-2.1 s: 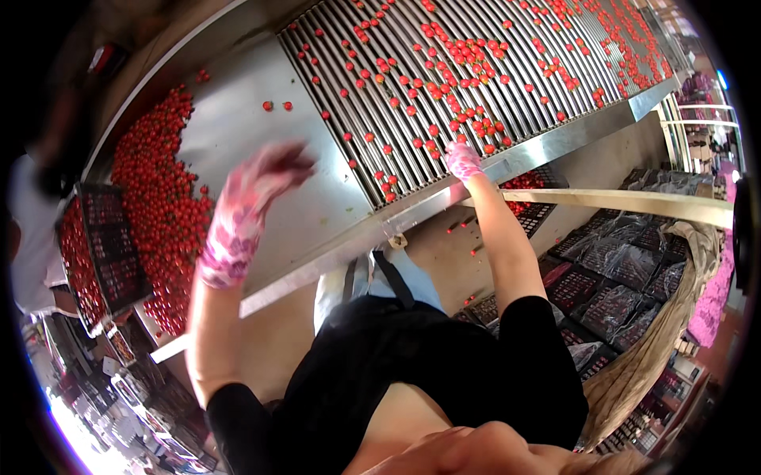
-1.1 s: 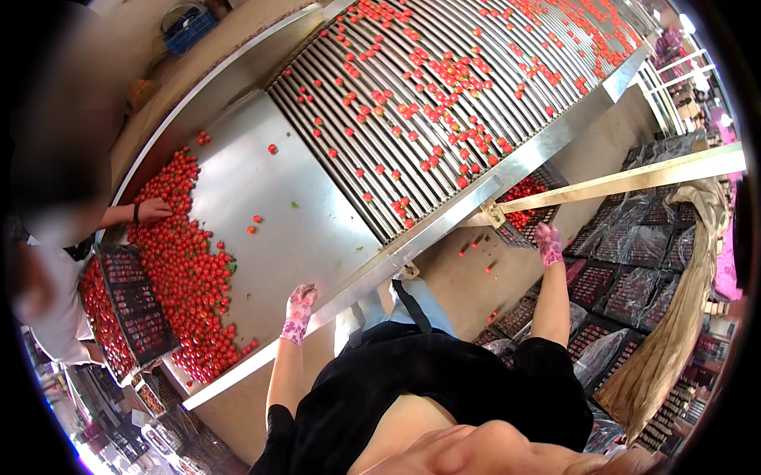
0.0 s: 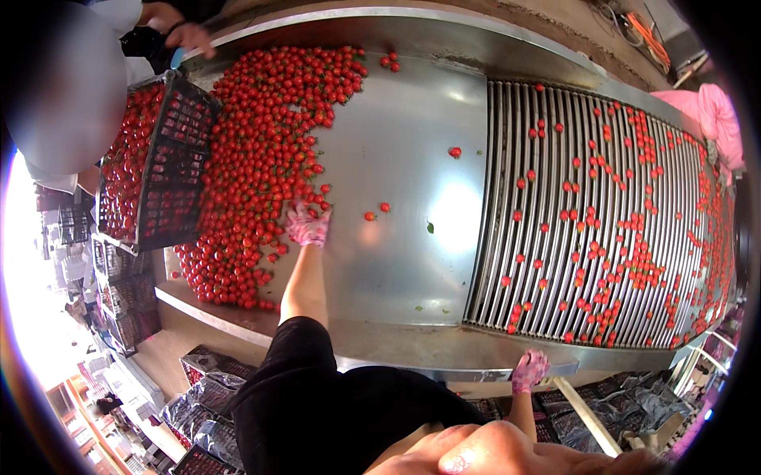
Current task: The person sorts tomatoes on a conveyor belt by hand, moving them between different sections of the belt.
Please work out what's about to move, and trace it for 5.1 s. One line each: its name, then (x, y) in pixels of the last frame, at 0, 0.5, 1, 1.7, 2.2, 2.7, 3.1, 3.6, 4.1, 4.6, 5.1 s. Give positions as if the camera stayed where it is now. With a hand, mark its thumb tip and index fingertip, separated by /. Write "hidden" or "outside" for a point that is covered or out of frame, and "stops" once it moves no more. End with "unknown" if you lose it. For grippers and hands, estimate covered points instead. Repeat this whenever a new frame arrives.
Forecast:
pile of red cherry tomatoes: (259, 166) (268, 130) (294, 108) (362, 140) (344, 139) (333, 129) (332, 125) (326, 132) (315, 143) (309, 146) (309, 146)
left hand: (335, 211)/(303, 196) (337, 110)/(318, 100) (426, 92)/(420, 75) (420, 246)/(422, 223) (390, 195)/(376, 181) (385, 204)/(377, 187) stops
right hand: (527, 355)/(528, 354) (519, 362)/(521, 361) (510, 366)/(513, 362) (499, 351)/(504, 347) (452, 183)/(473, 166) (421, 135)/(429, 113) (457, 119)/(460, 109) (487, 128)/(492, 122) (486, 122)/(487, 116) (452, 162)/(445, 152) (473, 104)/(473, 105)

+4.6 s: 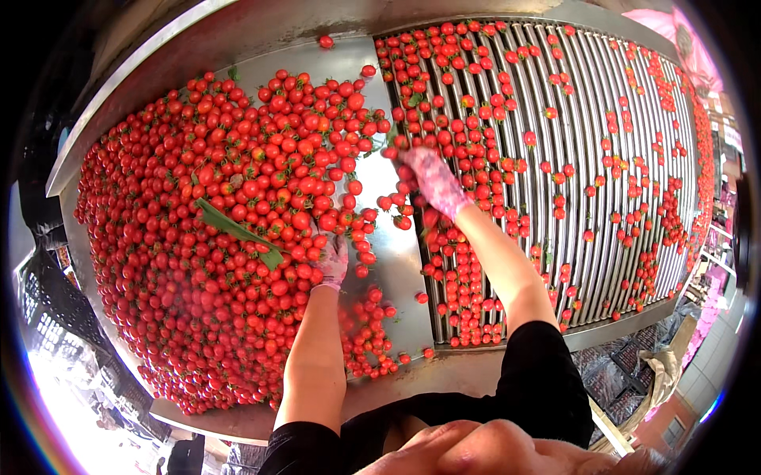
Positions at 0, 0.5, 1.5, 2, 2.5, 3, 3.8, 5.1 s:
pile of red cherry tomatoes: (208, 237) (208, 237) (208, 237) (208, 237) (224, 251) (229, 255) stops
handful of red cherry tomatoes: hidden hidden hidden (446, 232) (507, 362) (507, 368) (529, 352) (568, 342)
left hand: (341, 238)/(320, 220) (342, 238)/(324, 219) (338, 238)/(317, 219) (339, 232)/(317, 211) (379, 241)/(361, 223) (482, 223)/(491, 211) (502, 261)/(506, 243) (506, 282)/(522, 265)
right hand: (414, 160)/(400, 149) (416, 63)/(417, 64) (451, 119)/(443, 105) (447, 246)/(439, 234) (505, 354)/(508, 348) (503, 359)/(511, 353) (537, 357)/(536, 339) (559, 374)/(551, 370)

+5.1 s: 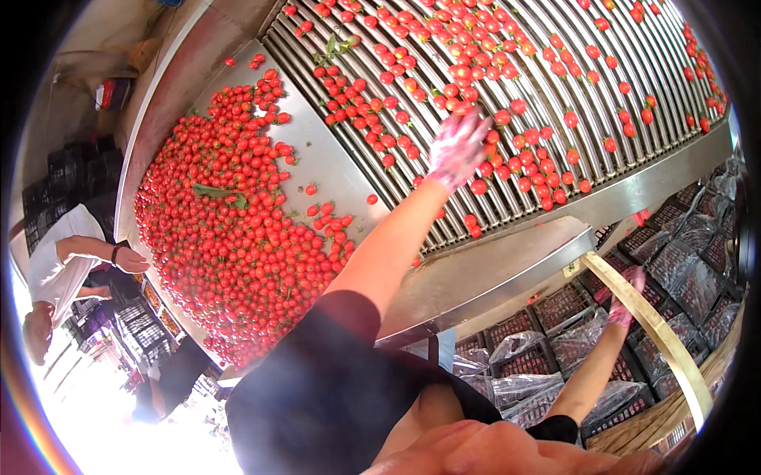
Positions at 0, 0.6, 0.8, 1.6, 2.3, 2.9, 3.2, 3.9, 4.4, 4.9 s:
left hand: (478, 150)/(482, 121) (529, 48)/(522, 14) (486, 43)/(480, 12) outside (383, 109)/(398, 86) (449, 114)/(446, 85) (395, 216)/(405, 191) (324, 93)/(323, 90) (406, 102)/(396, 87) (412, 197)/(413, 191)
right hand: (642, 268)/(634, 267) (548, 235)/(550, 227) (547, 237)/(549, 231) (551, 240)/(553, 234) (548, 236)/(550, 231) (539, 232)/(541, 230) (537, 228)/(540, 227) (541, 236)/(543, 232) (532, 233)/(536, 228) (522, 224)/(526, 222)

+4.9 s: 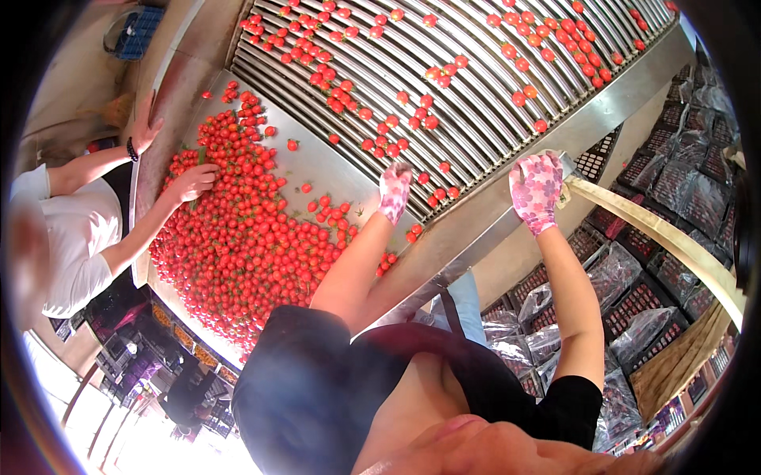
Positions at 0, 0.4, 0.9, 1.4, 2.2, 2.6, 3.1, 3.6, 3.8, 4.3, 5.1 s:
pile of red cherry tomatoes: (238, 232) (238, 232) (240, 267) (211, 237) stops
red cherry tomato: (401, 170) (609, 112) hidden hidden hidden hidden hidden hidden hidden hidden hidden
red cherry tomato: hidden hidden hidden hidden hidden hidden hidden hidden (451, 131) (643, 103) hidden
left hand: (408, 168)/(407, 163) (595, 112)/(573, 80) (347, 255)/(314, 239) (396, 166)/(371, 136) (324, 121)/(309, 109) (328, 118)/(314, 105) (445, 199)/(447, 193) (403, 170)/(403, 164) (450, 126)/(455, 121) (490, 97)/(465, 62) (273, 91)/(258, 85)
right hand: (515, 166)/(519, 164) (496, 162)/(511, 138) (516, 155)/(522, 152) (527, 155)/(532, 154) (533, 164)/(536, 162) (531, 166)/(535, 165) (528, 162)/(532, 159) (528, 163)/(532, 162) (543, 169)/(547, 166) (539, 155)/(543, 152) (552, 169)/(552, 167)

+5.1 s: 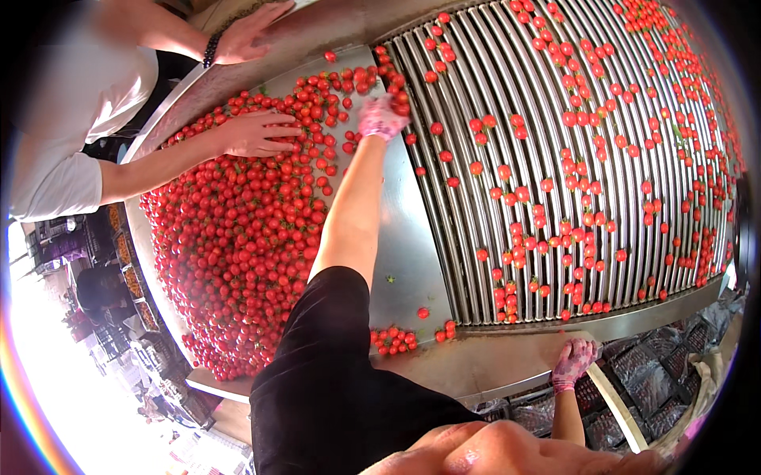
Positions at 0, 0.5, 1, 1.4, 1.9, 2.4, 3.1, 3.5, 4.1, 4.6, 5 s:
pile of red cherry tomatoes: (235, 232) (241, 215) (251, 217) (265, 232) (269, 209) (267, 211) (267, 220) (280, 232) stops
left hand: (416, 121)/(401, 97) (363, 159)/(344, 138) (435, 227)/(424, 204) (401, 208)/(373, 194) (392, 212)/(367, 193) (395, 214)/(371, 196) (390, 205)/(367, 187) (422, 215)/(413, 189) (468, 314)/(485, 305) (513, 269)/(523, 254) (537, 248)/(536, 240)
right hand: (570, 343)/(571, 342) (569, 346)/(571, 345) (566, 345)/(569, 342) (564, 337)/(566, 337) (392, 171)/(385, 153) (399, 70)/(397, 46) (537, 334)/(542, 325) (546, 339)/(549, 336) (543, 336)/(548, 333) (542, 334)/(547, 331) (538, 331)/(543, 328)

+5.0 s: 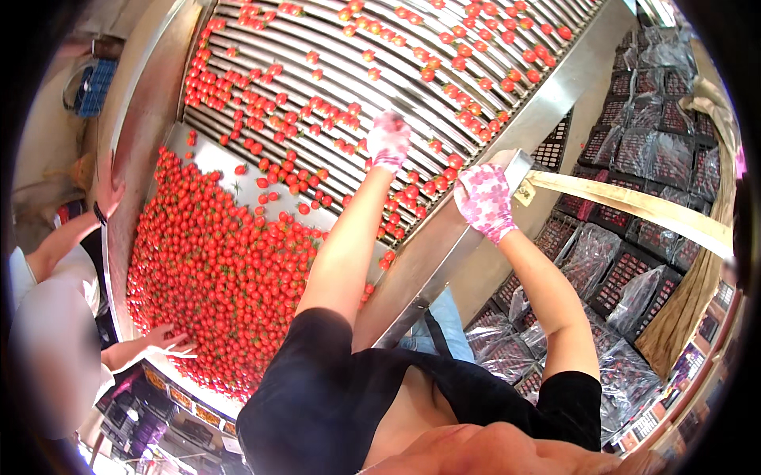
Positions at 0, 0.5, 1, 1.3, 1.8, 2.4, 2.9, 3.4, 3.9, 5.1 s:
left hand: (400, 121)/(395, 115) (487, 120)/(483, 84) (361, 169)/(361, 145) (330, 124)/(327, 111) (373, 177)/(366, 163) (407, 194)/(412, 182) (364, 159)/(355, 148) (394, 228)/(403, 204) (430, 201)/(429, 197) (279, 138)/(275, 106)
right hand: (459, 185)/(462, 178) (460, 199)/(462, 194) (477, 202)/(476, 191) (482, 203)/(480, 194) (481, 202)/(482, 196) (477, 199)/(479, 194) (479, 198)/(481, 193) (478, 198)/(480, 193) (479, 196)/(481, 191) (484, 202)/(487, 196)

